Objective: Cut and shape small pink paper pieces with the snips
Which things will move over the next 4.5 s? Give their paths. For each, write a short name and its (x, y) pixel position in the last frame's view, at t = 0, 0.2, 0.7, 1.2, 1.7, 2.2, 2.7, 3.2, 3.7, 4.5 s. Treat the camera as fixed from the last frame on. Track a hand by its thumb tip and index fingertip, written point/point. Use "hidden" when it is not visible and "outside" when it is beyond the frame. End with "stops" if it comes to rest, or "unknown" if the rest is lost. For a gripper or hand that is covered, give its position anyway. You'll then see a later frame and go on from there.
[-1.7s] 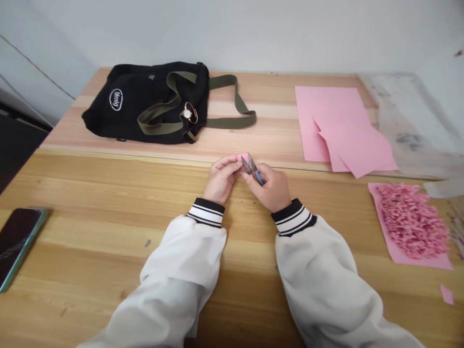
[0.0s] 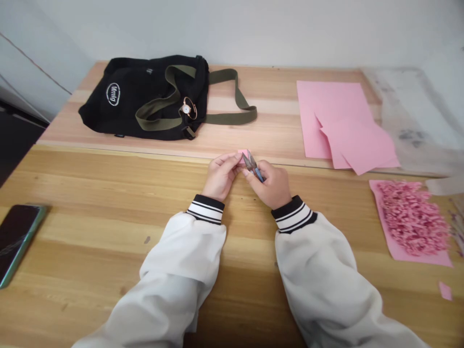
blue-handled thread snips: (255, 168) (255, 168) (255, 168) (256, 168) (256, 168) (255, 168) (258, 167) (271, 167) (269, 167) (267, 167)
right hand: (243, 171)/(255, 178) (244, 171)/(254, 178) (244, 171)/(252, 177) (246, 170)/(253, 177) (246, 169)/(252, 176) (247, 170)/(252, 176) (248, 168)/(257, 177) (273, 149)/(262, 162) (273, 149)/(259, 161) (266, 152)/(259, 162)

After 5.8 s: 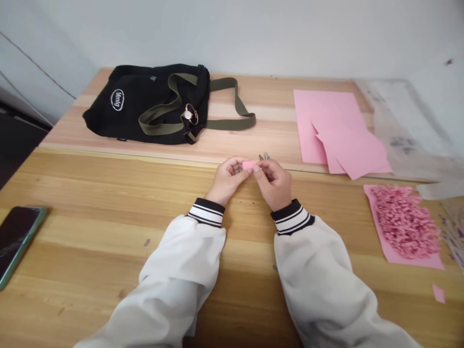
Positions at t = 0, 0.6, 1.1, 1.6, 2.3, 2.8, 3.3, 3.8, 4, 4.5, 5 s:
right hand: (255, 167)/(255, 170) (260, 159)/(258, 169) (258, 162)/(258, 169) (259, 162)/(258, 169) (257, 163)/(258, 169) (256, 163)/(257, 169) (255, 164)/(257, 170) (255, 164)/(257, 170) (255, 165)/(256, 171) (257, 162)/(258, 169) (254, 165)/(257, 168)

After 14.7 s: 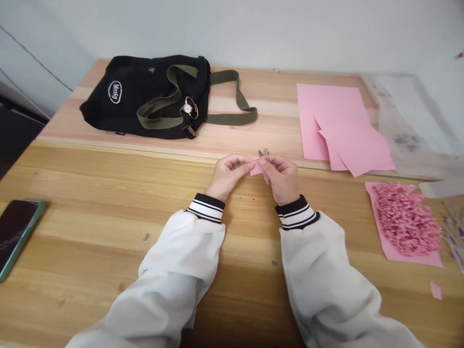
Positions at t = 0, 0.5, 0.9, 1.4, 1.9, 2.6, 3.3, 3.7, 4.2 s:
right hand: (257, 157)/(259, 163) (256, 158)/(259, 163) (256, 159)/(259, 163) (256, 161)/(259, 164) (253, 160)/(255, 163) (250, 166)/(257, 172) stops

